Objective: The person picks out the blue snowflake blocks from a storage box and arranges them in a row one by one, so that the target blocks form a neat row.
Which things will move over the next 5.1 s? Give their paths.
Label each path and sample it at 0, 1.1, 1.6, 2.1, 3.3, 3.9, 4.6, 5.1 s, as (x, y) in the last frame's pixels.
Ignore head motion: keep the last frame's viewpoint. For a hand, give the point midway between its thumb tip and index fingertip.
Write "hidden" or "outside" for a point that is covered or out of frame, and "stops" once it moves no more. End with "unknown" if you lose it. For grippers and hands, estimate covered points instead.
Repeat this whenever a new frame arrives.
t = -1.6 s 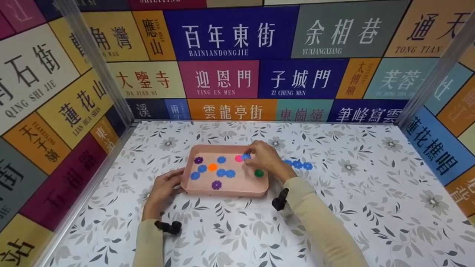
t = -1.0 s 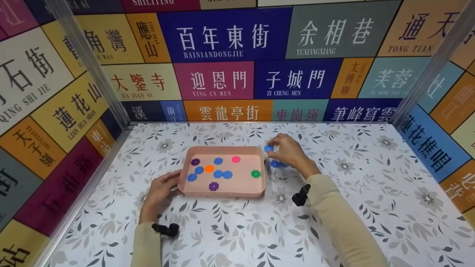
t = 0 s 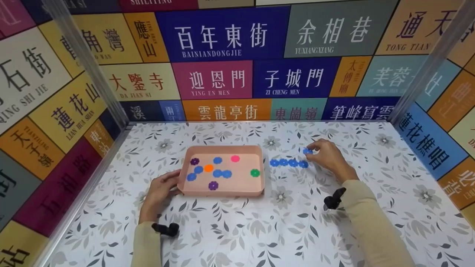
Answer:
blue snowflake block: (308, 151) (314, 162) stops
right hand: (311, 148) (315, 157) (297, 145) (267, 145) (232, 168) (231, 171) stops

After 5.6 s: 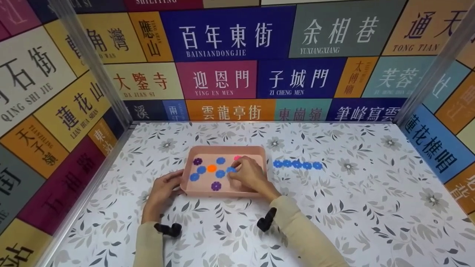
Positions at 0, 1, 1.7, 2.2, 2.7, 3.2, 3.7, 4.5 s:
blue snowflake block: (231, 170) (266, 149) (298, 148) (314, 149) (326, 160) (328, 164) (327, 166) hidden
right hand: (235, 168) (270, 146) (301, 143) (317, 146) (328, 157) (330, 162) (330, 162) (305, 142)

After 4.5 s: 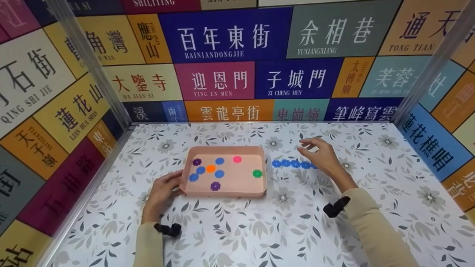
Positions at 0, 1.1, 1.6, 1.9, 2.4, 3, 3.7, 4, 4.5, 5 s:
right hand: (303, 142) (246, 153) (231, 158) (227, 164) (223, 168) (223, 170) (223, 173) (223, 173) (223, 172) (226, 167)

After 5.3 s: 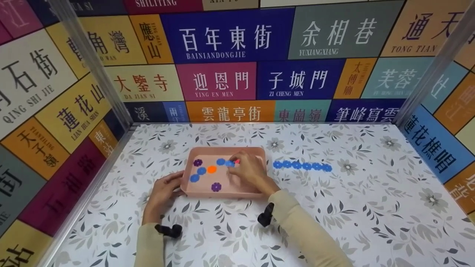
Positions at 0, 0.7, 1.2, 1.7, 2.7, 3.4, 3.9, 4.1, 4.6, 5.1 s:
blue snowflake block: (230, 163) (261, 152) (281, 152) (296, 155) (330, 159) (337, 166) stops
right hand: (234, 161) (265, 149) (285, 150) (301, 152) (333, 158) (341, 164) (340, 165) (340, 163) (324, 144) (294, 142)

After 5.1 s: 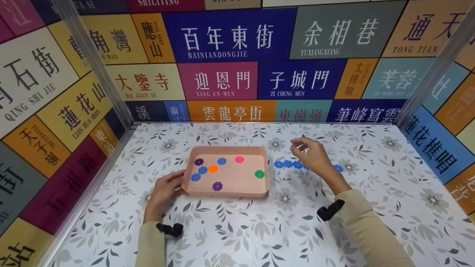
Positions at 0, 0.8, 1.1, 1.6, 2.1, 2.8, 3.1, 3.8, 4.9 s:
right hand: (295, 141) (251, 146) (242, 145) (230, 147) (225, 152) (226, 157) stops

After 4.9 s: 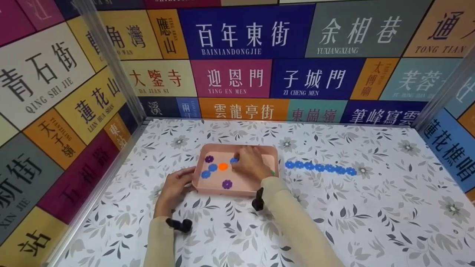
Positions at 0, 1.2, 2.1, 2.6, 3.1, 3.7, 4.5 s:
blue snowflake block: (234, 161) (257, 147) (286, 150) (307, 153) (333, 155) (355, 162) (363, 171)
right hand: (238, 158) (261, 146) (290, 148) (312, 151) (338, 153) (358, 161) (366, 170)

